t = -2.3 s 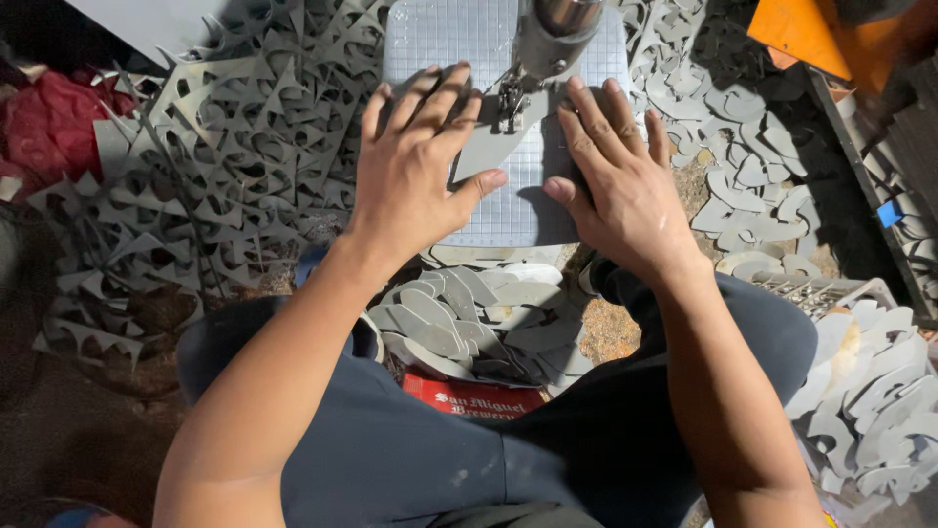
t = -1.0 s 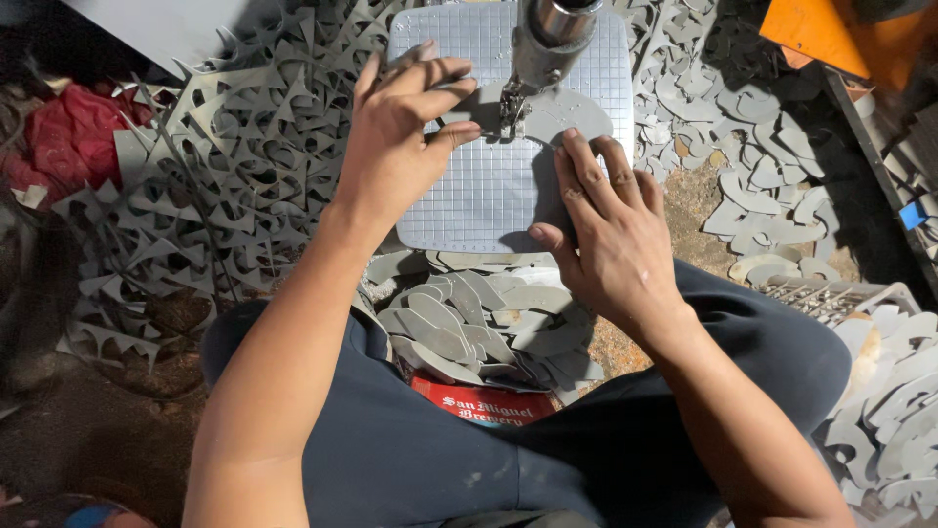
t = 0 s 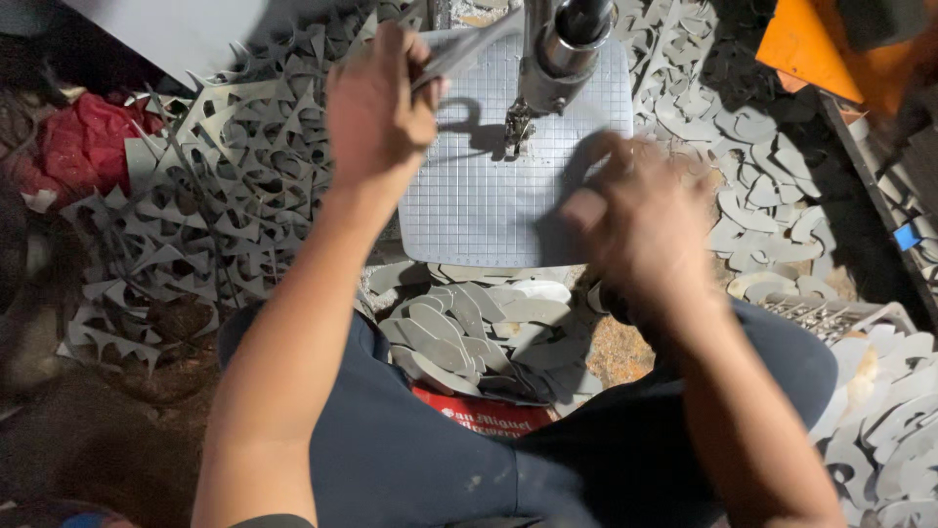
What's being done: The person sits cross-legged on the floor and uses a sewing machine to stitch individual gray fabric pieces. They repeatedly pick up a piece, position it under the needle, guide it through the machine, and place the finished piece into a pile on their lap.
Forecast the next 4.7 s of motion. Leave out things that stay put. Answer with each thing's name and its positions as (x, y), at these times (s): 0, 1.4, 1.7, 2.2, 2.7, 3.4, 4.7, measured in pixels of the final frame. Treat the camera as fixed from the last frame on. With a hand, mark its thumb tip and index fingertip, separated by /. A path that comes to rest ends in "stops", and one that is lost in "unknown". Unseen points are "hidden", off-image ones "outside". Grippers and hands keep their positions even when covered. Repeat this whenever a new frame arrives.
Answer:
curved gray fabric piece: hidden hidden (543, 326) (512, 223) (529, 209) (531, 193) (534, 183)
left hand: (435, 68)/(415, 52) (489, 271)/(488, 265) (526, 303)/(528, 298) (510, 211)/(475, 182) (498, 223)/(491, 181) (510, 219)/(496, 163) (510, 200)/(492, 158)
right hand: (582, 211)/(603, 180) (734, 212)/(746, 172) (611, 285)/(601, 268) (538, 274)/(537, 214) (566, 253)/(560, 198) (570, 237)/(564, 182) (570, 224)/(568, 168)

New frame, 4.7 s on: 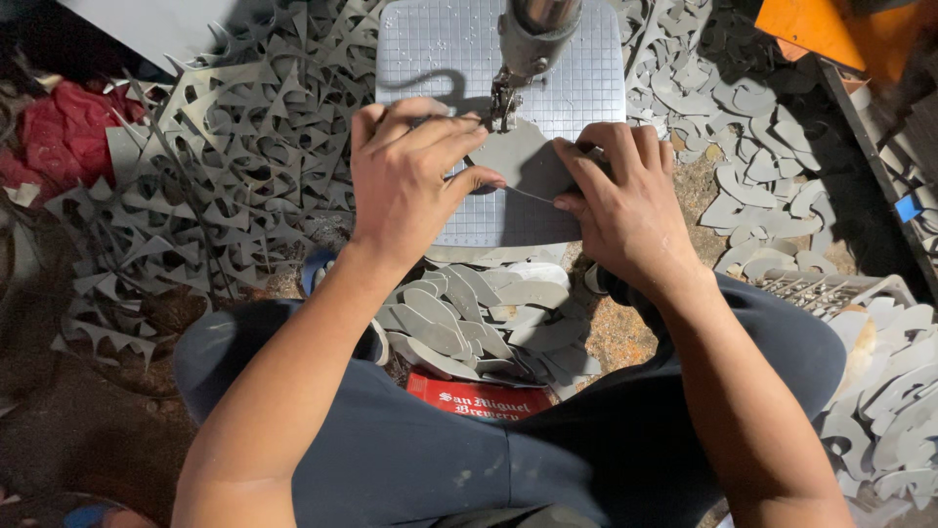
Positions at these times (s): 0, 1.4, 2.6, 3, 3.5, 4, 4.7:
curved gray fabric piece: (525, 160) (517, 151) (515, 141) (515, 136) (515, 132) (519, 123) (522, 139)
left hand: (500, 178)/(480, 135) (478, 157)/(473, 116) (483, 144)/(471, 114) (504, 162)/(476, 105) (500, 160)/(481, 99) (499, 156)/(478, 104) (499, 148)/(492, 75)
right hand: (563, 201)/(559, 142) (535, 201)/(547, 149) (523, 188)/(547, 139) (519, 184)/(546, 139) (512, 179)/(541, 137) (496, 171)/(532, 138) (524, 226)/(548, 126)

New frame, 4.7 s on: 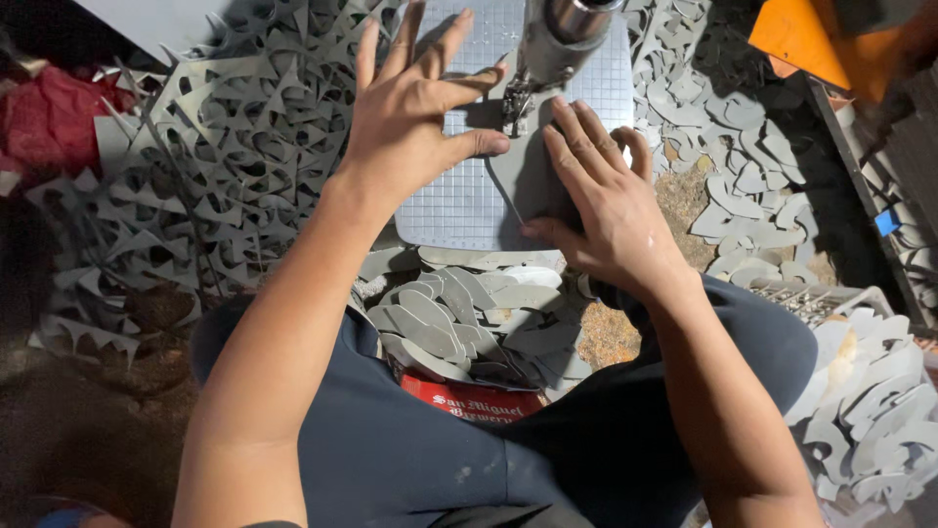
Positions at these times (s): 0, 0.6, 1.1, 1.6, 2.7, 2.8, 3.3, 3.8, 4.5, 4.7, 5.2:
curved gray fabric piece: (528, 144) (525, 142) (523, 136) (521, 140) (520, 118) (519, 116) (523, 111) (534, 109) (520, 58) (470, 46) (516, 249)
left hand: (504, 152)/(499, 80) (506, 144)/(500, 72) (502, 147)/(486, 84) (517, 212)/(475, 125) (483, 175)/(442, 93) (479, 172)/(443, 93) (472, 152)/(447, 99) (455, 115)/(473, 104) (473, 62)/(476, 57) (432, 83)/(419, 22) (462, 282)/(463, 259)
right hand: (526, 229)/(553, 131) (519, 227)/(550, 115) (496, 222)/(556, 111) (497, 228)/(555, 110) (540, 217)/(561, 131) (539, 218)/(561, 130) (536, 212)/(558, 131) (524, 222)/(548, 148) (532, 196)/(558, 126) (632, 175)/(664, 102) (573, 261)/(561, 210)

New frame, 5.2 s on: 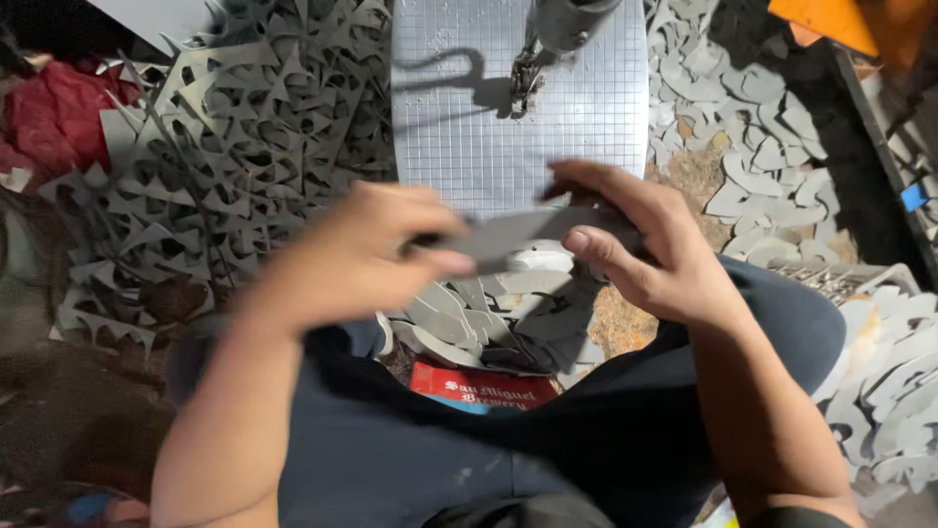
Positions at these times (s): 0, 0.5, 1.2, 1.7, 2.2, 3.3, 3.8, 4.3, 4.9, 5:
curved gray fabric piece: hidden hidden (594, 315) (555, 190) (579, 224) (538, 139) (538, 131) (538, 126) stops
left hand: (473, 267)/(473, 244) (476, 261)/(483, 237) (536, 324)/(542, 318) (504, 202)/(500, 172) (536, 180)/(519, 149) (487, 175)/(485, 140) (491, 168)/(485, 132) (491, 160)/(488, 128) (482, 139)/(480, 112) (482, 135)/(478, 107)
right hand: (586, 243)/(574, 190) (862, 166)/(875, 146) (685, 261)/(667, 201) (637, 182)/(613, 171) (600, 226)/(602, 185) (582, 159)/(587, 115) (582, 149)/(588, 102) (580, 143)/(590, 103) (571, 150)/(594, 116) (569, 152)/(592, 117)

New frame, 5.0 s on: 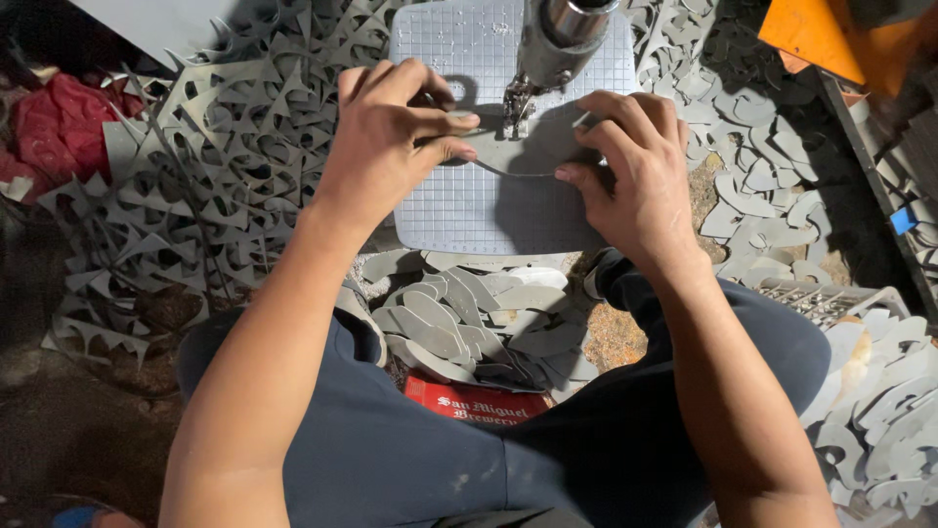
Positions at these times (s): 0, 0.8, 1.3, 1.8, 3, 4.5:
curved gray fabric piece: (528, 147) (527, 145) (527, 148) (526, 146) (519, 137) (520, 122)
left hand: (476, 156)/(473, 129) (478, 125)/(467, 87) (515, 173)/(457, 85) (510, 165)/(465, 76) (520, 174)/(483, 50) (496, 173)/(486, 135)
right hand: (561, 174)/(583, 141) (539, 178)/(575, 156) (566, 194)/(588, 138) (552, 195)/(584, 145) (520, 204)/(562, 165) (502, 210)/(568, 81)

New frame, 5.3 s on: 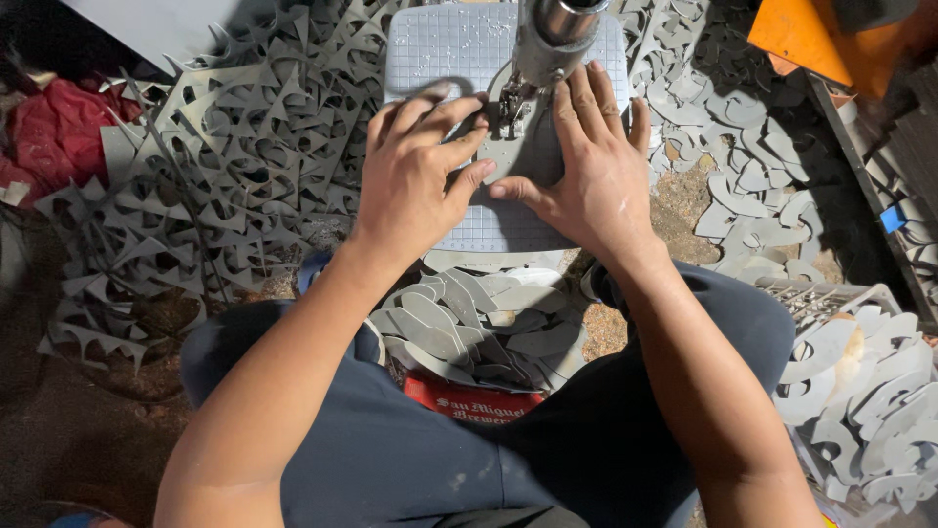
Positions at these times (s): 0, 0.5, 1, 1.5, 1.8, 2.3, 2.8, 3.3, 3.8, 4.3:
curved gray fabric piece: (517, 117) (518, 113) (516, 109) (529, 106) (530, 104) (534, 101) (537, 98) (539, 94) (545, 86) (552, 82)
left hand: (489, 167)/(481, 132) (482, 154)/(479, 120) (509, 187)/(475, 124) (500, 173)/(476, 114) (498, 172)/(477, 111) (497, 162)/(484, 114) (496, 153)/(485, 115) (494, 142)/(485, 113) (493, 138)/(488, 104) (496, 126)/(492, 94)
right hand: (488, 195)/(567, 81) (477, 181)/(575, 81) (571, 147)/(566, 86) (572, 149)/(564, 88) (571, 152)/(566, 89) (570, 151)/(568, 87) (571, 150)/(572, 85) (571, 150)/(573, 87) (571, 148)/(577, 88) (574, 149)/(582, 92)

